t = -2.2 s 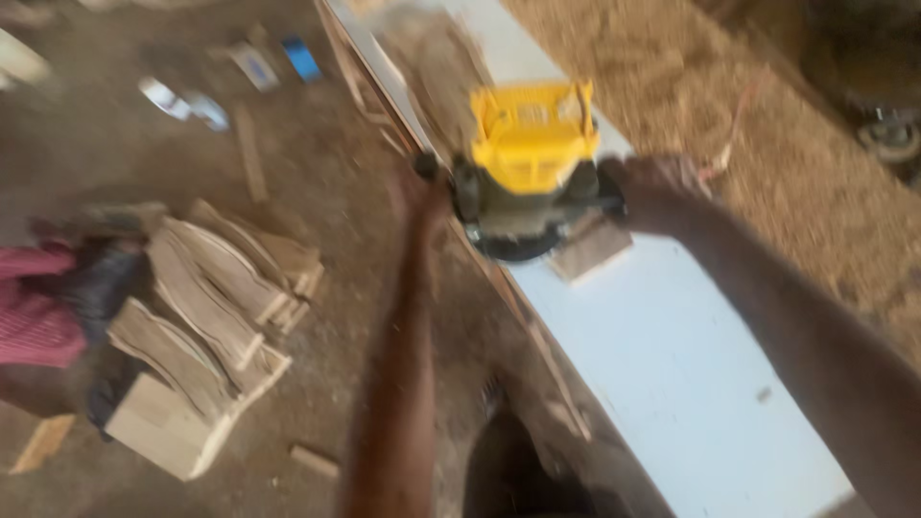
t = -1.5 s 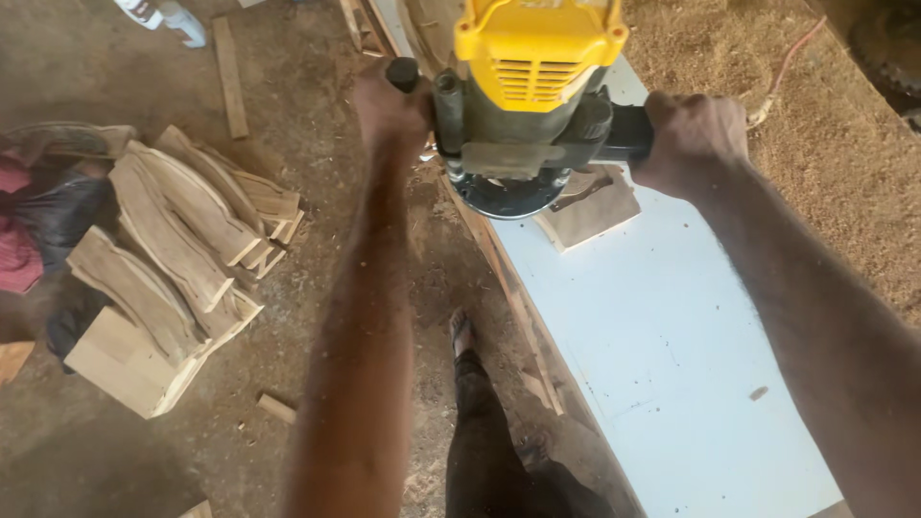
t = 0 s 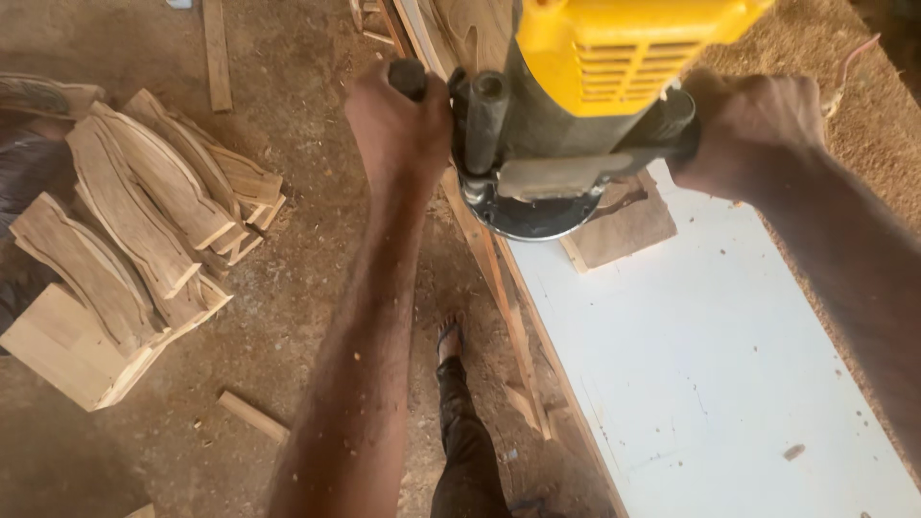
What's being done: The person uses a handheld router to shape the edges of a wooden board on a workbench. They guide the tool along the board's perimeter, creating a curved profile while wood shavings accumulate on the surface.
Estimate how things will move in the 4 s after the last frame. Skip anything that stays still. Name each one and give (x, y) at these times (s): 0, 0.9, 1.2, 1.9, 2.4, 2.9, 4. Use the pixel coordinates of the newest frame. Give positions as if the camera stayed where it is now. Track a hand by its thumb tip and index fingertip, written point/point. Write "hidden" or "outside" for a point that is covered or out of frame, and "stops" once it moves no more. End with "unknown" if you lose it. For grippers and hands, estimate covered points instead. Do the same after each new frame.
yellow and black router: (576, 101) (622, 84) (624, 86) (599, 83) (573, 70) (585, 50) (610, 36)
left hand: (430, 84)/(428, 90) (500, 33)/(493, 38) (480, 46)/(475, 56) (444, 58)/(441, 73) (420, 56)/(418, 64) (431, 42)/(428, 49) (481, 10)/(473, 14)
right hand: (690, 128)/(705, 116) (743, 135)/(762, 128) (724, 133)/(742, 123) (719, 110)/(739, 99) (672, 93)/(694, 32) (683, 88)/(672, 6) (703, 43)/(701, 28)

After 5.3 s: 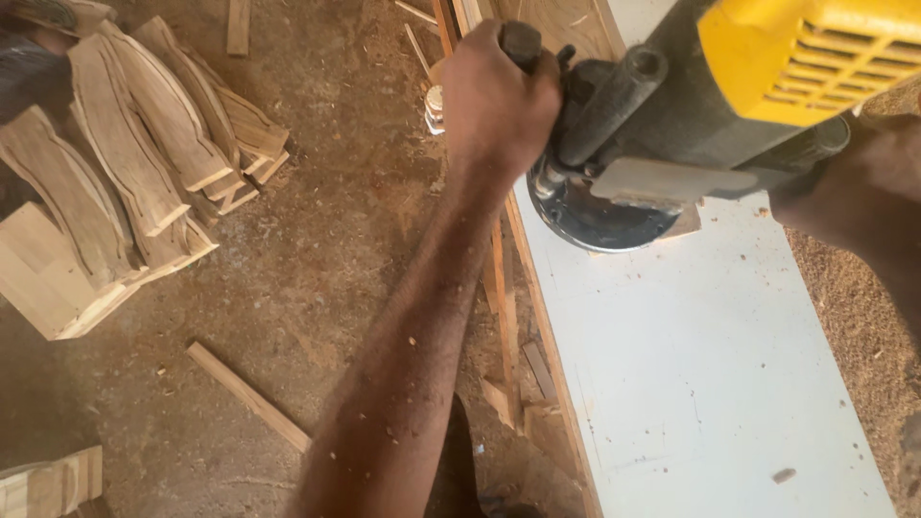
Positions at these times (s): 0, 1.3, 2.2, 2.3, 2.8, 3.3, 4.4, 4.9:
yellow and black router: (698, 112) (693, 96) (660, 67) (663, 70) (665, 74) (657, 78) (683, 109) (705, 113)
left hand: (539, 54)/(528, 51) (536, 38)/(528, 40) (511, 2)/(502, 1) (510, 4)/(505, 4) outside/(499, 9) (499, 13)/(481, 31) (526, 46)/(517, 70) (538, 53)/(535, 66)
right hand: (777, 130)/(772, 119) (796, 131)/(788, 112) (788, 125)/(811, 101) (783, 143)/(812, 105) (788, 139)/(818, 92) (791, 140)/(809, 81) (801, 148)/(819, 109) (800, 141)/(810, 95)

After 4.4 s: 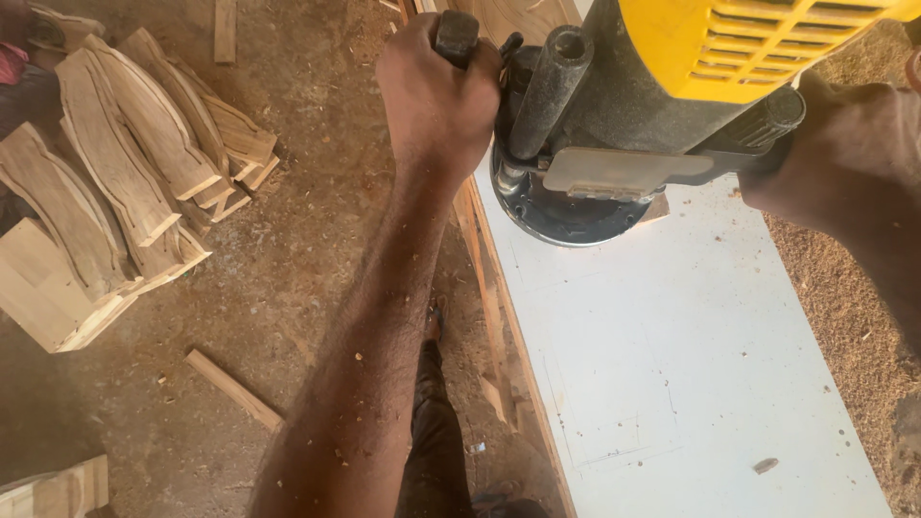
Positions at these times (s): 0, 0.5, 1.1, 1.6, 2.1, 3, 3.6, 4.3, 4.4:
yellow and black router: (640, 104) (662, 106) (689, 107) (735, 102) (744, 100) (720, 103) (693, 86) (663, 96) (667, 97)
left hand: (473, 48)/(466, 73) (487, 54)/(486, 67) (516, 57)/(512, 72) (565, 41)/(554, 53) (571, 35)/(558, 41) (561, 29)/(555, 40) (537, 5)/(541, 11) (501, 35)/(487, 52) (498, 40)/(488, 55)
right hand: (769, 137)/(785, 96) (765, 130)/(772, 82) (779, 134)/(784, 91) (788, 135)/(796, 93) (792, 149)/(803, 111) (780, 153)/(790, 120) (766, 149)/(775, 120) (775, 139)/(783, 108) (778, 136)/(781, 112)

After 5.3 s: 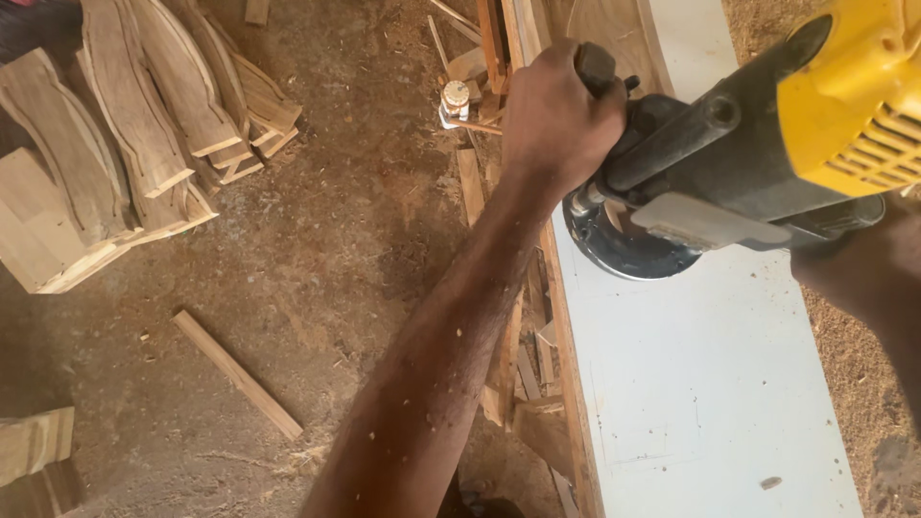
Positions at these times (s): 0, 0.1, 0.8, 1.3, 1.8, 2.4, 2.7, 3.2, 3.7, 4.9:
yellow and black router: (748, 151) (748, 148) (715, 101) (721, 107) (712, 100) (695, 82) (701, 80) (739, 124) (744, 139) outside
left hand: (605, 86)/(591, 86) (610, 85)/(594, 82) (592, 25)/(582, 6) (583, 41)/(573, 40) (579, 30)/(562, 7) (576, 4)/outside (570, 10)/outside (602, 62)/(593, 56) (615, 68)/(598, 59) outside
right hand: (803, 236)/(815, 181) (802, 234)/(811, 189) (784, 173)/(801, 180) (789, 192)/(822, 218) (784, 184)/(817, 206) (773, 174)/(807, 180) (766, 174)/(804, 169) (831, 201)/(835, 218) (788, 235)/(818, 241) outside

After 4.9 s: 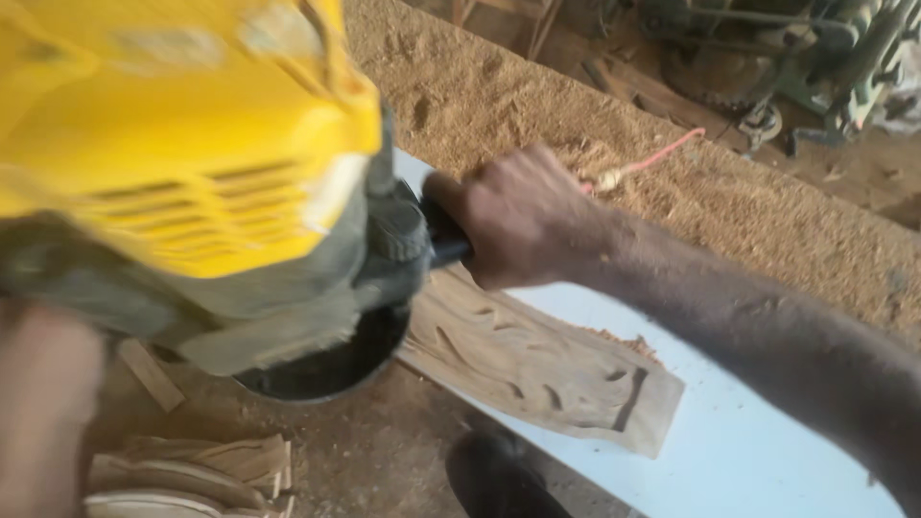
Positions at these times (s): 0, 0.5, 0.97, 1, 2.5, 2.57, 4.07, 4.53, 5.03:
yellow and black router: (216, 201) outside outside outside (301, 109) (301, 108) (295, 144) (294, 157) (277, 160)
left hand: (105, 271)/(107, 276) outside unknown
right hand: (452, 219)/(450, 204) outside unknown

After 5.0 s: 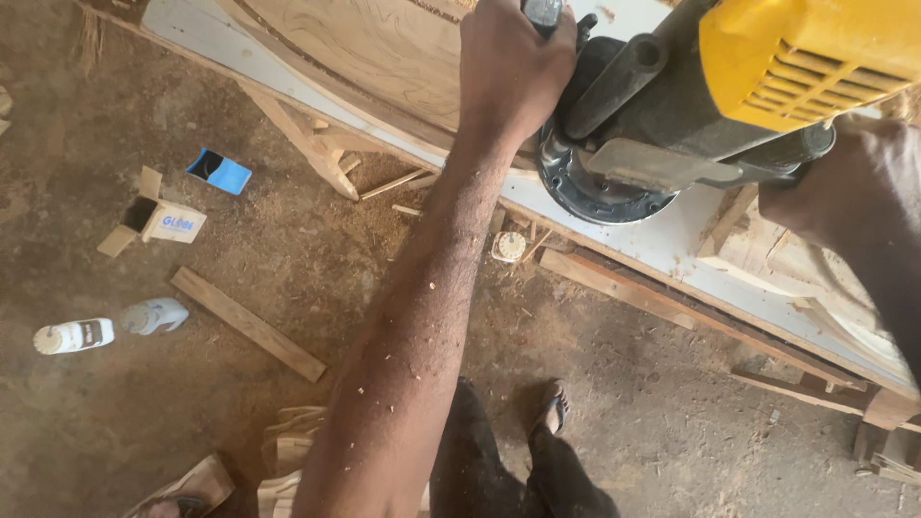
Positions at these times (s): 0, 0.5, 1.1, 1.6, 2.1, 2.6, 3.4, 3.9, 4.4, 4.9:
yellow and black router: (698, 104) (699, 113) (720, 96) (727, 95) outside outside (717, 11) (714, 17) (708, 35) (711, 43)
left hand: (567, 14)/(550, 56) (567, 34)/(561, 48) (577, 32)/(569, 50) (568, 28)/(553, 34) outside outside outside outside outside outside
right hand: (762, 167)/(791, 134) (776, 167)/(793, 150) (795, 188)/(815, 198) (770, 181)/(792, 132) (837, 122)/(862, 114) (847, 111)/(873, 114) (784, 125)/(817, 82) (773, 129)/(810, 69) (765, 137)/(816, 90) (759, 141)/(811, 97)

